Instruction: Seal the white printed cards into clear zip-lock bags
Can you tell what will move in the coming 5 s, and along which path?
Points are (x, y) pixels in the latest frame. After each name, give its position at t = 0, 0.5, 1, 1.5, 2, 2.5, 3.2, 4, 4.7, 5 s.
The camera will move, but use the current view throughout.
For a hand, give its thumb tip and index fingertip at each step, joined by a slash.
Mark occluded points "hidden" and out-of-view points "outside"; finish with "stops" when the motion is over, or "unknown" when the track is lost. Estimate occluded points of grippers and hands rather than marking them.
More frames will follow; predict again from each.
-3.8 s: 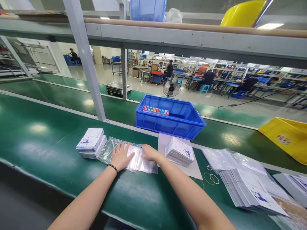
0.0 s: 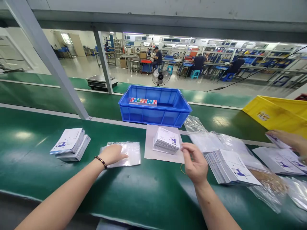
clear zip-lock bag: hidden (143, 178) (152, 180) (149, 181) (150, 174) (158, 188) (161, 195) (161, 190) (160, 192) (160, 192)
white printed card: hidden hidden hidden hidden hidden hidden (177, 137) (161, 195) stops
left hand: (126, 154)/(121, 155) (144, 168)/(142, 174) (161, 161)/(158, 169) (161, 166)/(154, 174) (159, 159)/(154, 168) (157, 169)/(154, 172) (159, 172)/(158, 177) (162, 168)/(162, 164) (161, 168)/(160, 172) (160, 169)/(160, 172)
right hand: (185, 150)/(181, 148) (154, 169)/(150, 163) (159, 167)/(155, 163) (162, 166)/(162, 173) (157, 170)/(156, 165) (167, 175)/(171, 181) (188, 144)/(189, 139) (166, 172)/(165, 174) (163, 170)/(162, 171) (162, 168)/(163, 172)

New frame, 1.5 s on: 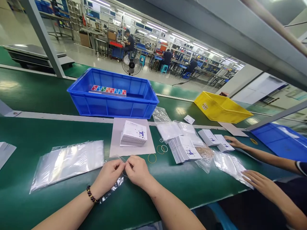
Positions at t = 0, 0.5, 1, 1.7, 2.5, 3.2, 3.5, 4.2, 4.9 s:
clear zip-lock bag: (113, 183) (114, 175) (123, 187) (126, 193) (126, 189) (125, 191) stops
white printed card: hidden hidden hidden (145, 129) (127, 192) stops
left hand: (126, 162)/(119, 173) (124, 156)/(119, 167) (122, 167)/(119, 171) (124, 169)/(124, 175) (128, 164)/(129, 159) (126, 165)/(125, 169) (126, 166)/(126, 169) (75, 162)/(71, 168) (106, 165)/(105, 171)
right hand: (129, 162)/(129, 169) (122, 168)/(122, 162) (132, 172)/(137, 176) (153, 135)/(156, 129) (132, 168)/(131, 170) (128, 167)/(128, 167) (128, 164)/(130, 169) (131, 155)/(132, 161) (121, 166)/(118, 160)

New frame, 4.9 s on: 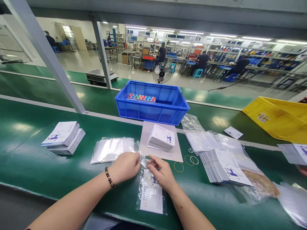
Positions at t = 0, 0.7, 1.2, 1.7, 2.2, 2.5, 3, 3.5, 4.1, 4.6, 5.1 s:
clear zip-lock bag: (144, 171) (148, 175) (148, 174) (149, 181) (148, 182) (148, 183) (150, 183) (151, 183) (152, 185) stops
white printed card: hidden hidden hidden hidden (170, 135) (162, 146) (149, 187) (151, 186) stops
clear zip-lock bag: hidden hidden hidden hidden hidden hidden hidden hidden hidden (121, 151) (147, 177)
left hand: (136, 160)/(135, 164) (155, 156)/(150, 164) (151, 155)/(146, 162) (149, 162)/(146, 165) (151, 166)/(150, 170) (152, 164)/(151, 168) (154, 162)/(154, 161) (153, 161)/(151, 164) (127, 146)/(124, 152) (131, 154)/(128, 159) (153, 153)/(150, 161)
right hand: (149, 164)/(145, 158) (154, 159)/(153, 166) (152, 162)/(152, 157) (160, 166)/(164, 170) (177, 144)/(178, 138) (174, 148)/(175, 143) (157, 168)/(158, 171) (157, 162)/(158, 165) (160, 157)/(158, 156) (151, 160)/(147, 159) (153, 161)/(150, 156)

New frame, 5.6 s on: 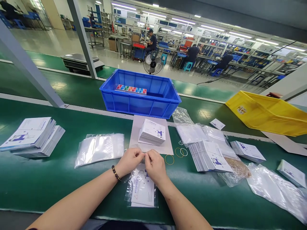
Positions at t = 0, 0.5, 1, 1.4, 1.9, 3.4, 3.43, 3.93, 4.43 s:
clear zip-lock bag: (137, 175) (138, 174) (140, 177) (139, 178) (142, 179) (143, 181) (143, 181) stops
left hand: (145, 153)/(138, 160) (142, 147)/(138, 156) (139, 156)/(137, 160) (142, 160)/(141, 164) (151, 143)/(147, 130) (145, 157)/(142, 160) (145, 157)/(142, 160) (145, 156)/(143, 159) (144, 155)/(143, 157)
right hand: (147, 153)/(147, 162) (146, 156)/(143, 156) (156, 150)/(153, 147) (159, 141)/(161, 133) (163, 140)/(164, 132) (150, 160)/(147, 152) (150, 160)/(148, 154) (150, 157)/(151, 160) (152, 155)/(153, 159)

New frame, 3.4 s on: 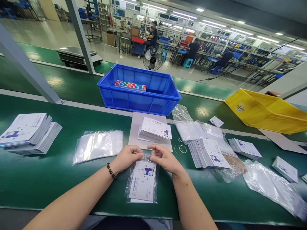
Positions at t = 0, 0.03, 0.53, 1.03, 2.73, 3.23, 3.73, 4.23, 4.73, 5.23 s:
clear zip-lock bag: hidden hidden hidden hidden hidden hidden hidden (104, 145) (137, 173) (137, 173)
right hand: (150, 157)/(147, 149) (150, 157)/(148, 151) (150, 155)/(151, 157) (152, 153)/(153, 157) (148, 151)/(148, 154) (148, 151)/(148, 155) (149, 150)/(148, 154) (144, 153)/(142, 157) (145, 154)/(140, 147) (148, 149)/(148, 157)

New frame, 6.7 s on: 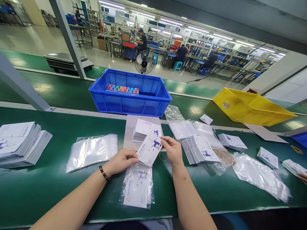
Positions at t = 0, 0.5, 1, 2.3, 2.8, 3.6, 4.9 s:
white printed card: (150, 149) (141, 180) (140, 181) (138, 184) stops
clear zip-lock bag: hidden hidden hidden (94, 149) (132, 175) (133, 174) (136, 177)
left hand: (139, 159)/(138, 163) (140, 157)/(140, 153) (139, 155)/(136, 159) (100, 152)/(99, 156) (140, 150)/(136, 157) (140, 152)/(133, 161) (131, 154)/(128, 159)
right hand: (161, 140)/(160, 138) (144, 158)/(143, 156) (143, 156)/(144, 159) (142, 152)/(140, 156) (142, 154)/(135, 147) (141, 152)/(141, 161) (157, 141)/(157, 140)

